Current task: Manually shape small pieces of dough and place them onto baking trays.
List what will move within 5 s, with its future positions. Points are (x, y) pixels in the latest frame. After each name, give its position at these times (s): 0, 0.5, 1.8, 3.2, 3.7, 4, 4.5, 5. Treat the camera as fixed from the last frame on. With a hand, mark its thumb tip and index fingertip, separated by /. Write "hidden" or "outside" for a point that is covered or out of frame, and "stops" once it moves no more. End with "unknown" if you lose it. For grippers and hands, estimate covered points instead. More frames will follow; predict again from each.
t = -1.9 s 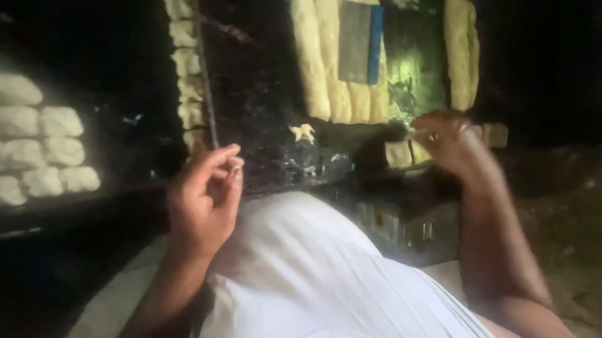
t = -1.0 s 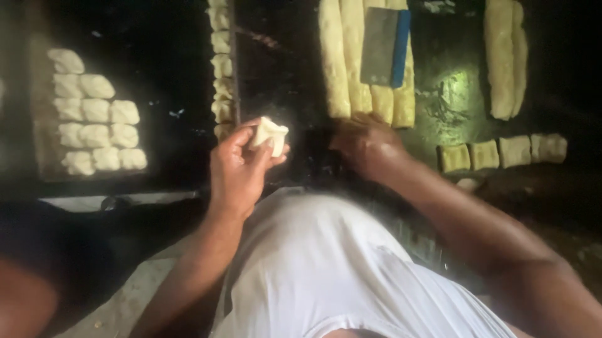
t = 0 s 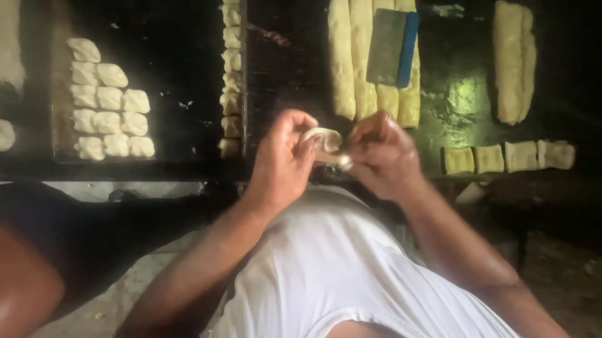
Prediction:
small dough piece: (326, 148) (343, 149) (320, 150) (192, 148) stops
small dough piece: (458, 161) (458, 161) (458, 161) (458, 161) (425, 164) (376, 163) (346, 146) (346, 156)
left hand: (319, 135)/(318, 125) (344, 166)/(334, 115) (183, 160)/(160, 129) (198, 138)/(195, 117) (379, 170)/(388, 136) (375, 163)/(374, 154) (342, 154)/(349, 138) (354, 171)/(352, 158)
right hand: (343, 161)/(348, 156) (341, 136)/(338, 125) (321, 148)/(321, 142) (477, 137)/(472, 126) (435, 179)/(432, 171) (455, 147)/(455, 133) (491, 134)/(489, 126) (353, 147)/(360, 131)

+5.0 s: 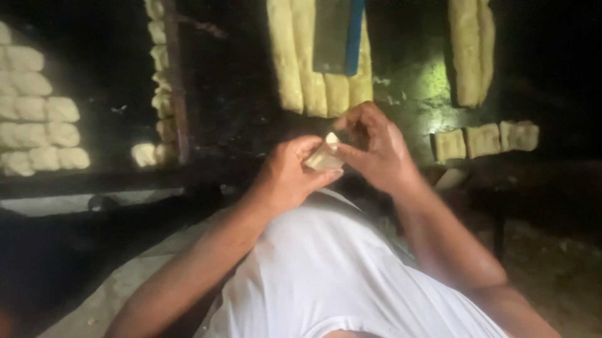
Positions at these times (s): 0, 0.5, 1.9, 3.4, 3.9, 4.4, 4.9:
small dough piece: (325, 155) (317, 148) (276, 127) (284, 139) (179, 149) (182, 144) (155, 152)
left hand: (334, 170)/(333, 156) (312, 146)/(319, 137) (279, 121)/(279, 103) (115, 176)/(91, 152) (161, 150)/(154, 134) (187, 140)/(191, 128) (156, 144)/(163, 130)
right hand: (332, 145)/(339, 128) (321, 173)/(322, 156) (332, 190)/(320, 167) (294, 135)/(293, 129) (205, 129)/(195, 130) (342, 146)/(336, 136) (514, 149)/(507, 136)

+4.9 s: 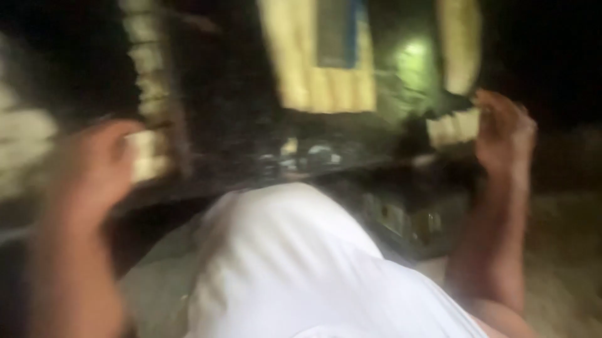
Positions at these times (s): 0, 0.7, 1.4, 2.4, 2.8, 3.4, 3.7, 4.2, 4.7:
small dough piece: (440, 131) (340, 152) (298, 146) (280, 129) (267, 142) (251, 157) (107, 148) (142, 128) (128, 131)
left hand: (129, 145)/(134, 129) (337, 155)/(337, 134) (290, 150)/(291, 138) (279, 131)/(282, 113) (258, 139)/(235, 104) (112, 187)/(94, 170) (98, 180)/(70, 166) (140, 127)/(139, 104) (121, 127)/(129, 115)
right hand: (488, 113)/(481, 102) (358, 154)/(353, 124) (304, 141)/(303, 133) (295, 152)/(299, 150) (283, 139)/(275, 125) (260, 149)/(255, 133) (133, 143)/(118, 124) (265, 133)/(257, 125) (353, 139)/(346, 129)

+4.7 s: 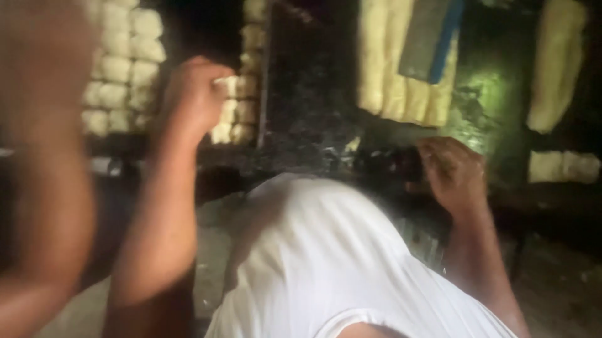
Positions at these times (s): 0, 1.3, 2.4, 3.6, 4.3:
small dough piece: (546, 166) (351, 152) (331, 136) (318, 118) (338, 135)
ragged dough scrap: hidden hidden (433, 168) (349, 118) (349, 118)
left hand: (219, 82)/(229, 74) (356, 144)/(370, 143) (321, 139)/(310, 142) (316, 112)/(318, 100) (327, 142)/(323, 132)
right hand: (424, 151)/(421, 141) (372, 158)/(374, 149) (448, 179)/(447, 169) (354, 183)/(349, 172) (342, 127)/(336, 127)

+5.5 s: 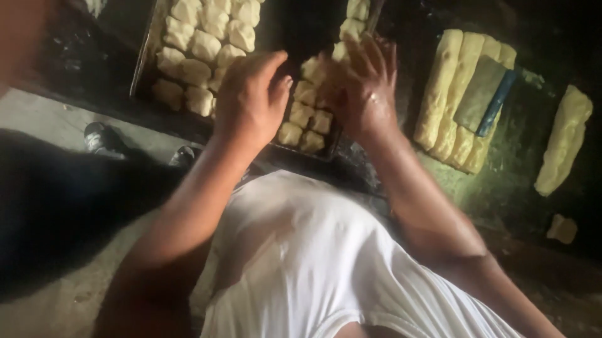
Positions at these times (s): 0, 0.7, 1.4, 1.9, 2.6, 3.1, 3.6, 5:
small dough piece: (315, 69) (330, 61) hidden hidden (362, 64) stops
small dough piece: (562, 228) (562, 228) (562, 228) (567, 237) outside (467, 155) (451, 160) (442, 147)
left hand: (289, 80)/(282, 56) (323, 61)/(326, 53) (356, 65)/(361, 43) (427, 103)/(433, 90) (461, 180)/(462, 167) (437, 142)/(443, 145) (432, 137)/(441, 152) (420, 148)/(410, 141)
right hand: (328, 79)/(335, 52) (434, 173)/(433, 159) (518, 214)/(519, 204) (569, 243)/(580, 243) (597, 233)/outside (496, 161)/(503, 147) (422, 183)/(445, 159) (431, 154)/(429, 139)

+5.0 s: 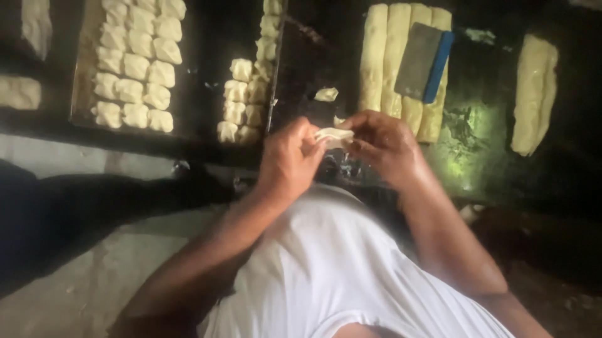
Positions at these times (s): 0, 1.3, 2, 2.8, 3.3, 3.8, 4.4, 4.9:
small dough piece: (334, 137) (320, 125) (328, 126) (335, 132) (311, 139) (309, 134) (243, 57) (262, 55)
left hand: (328, 140)/(315, 135) (318, 123)/(318, 101) (331, 124)/(330, 103) (334, 131)/(337, 113) (294, 124)/(273, 77) (207, 129)/(197, 102) (240, 65)/(230, 48) (259, 48)/(257, 42)
right hand: (349, 143)/(344, 128) (348, 185)/(344, 161) (343, 167)/(343, 160) (352, 150)/(351, 147) (327, 128)/(323, 125) (316, 120)/(307, 111) (321, 94)/(323, 73) (414, 150)/(414, 141)

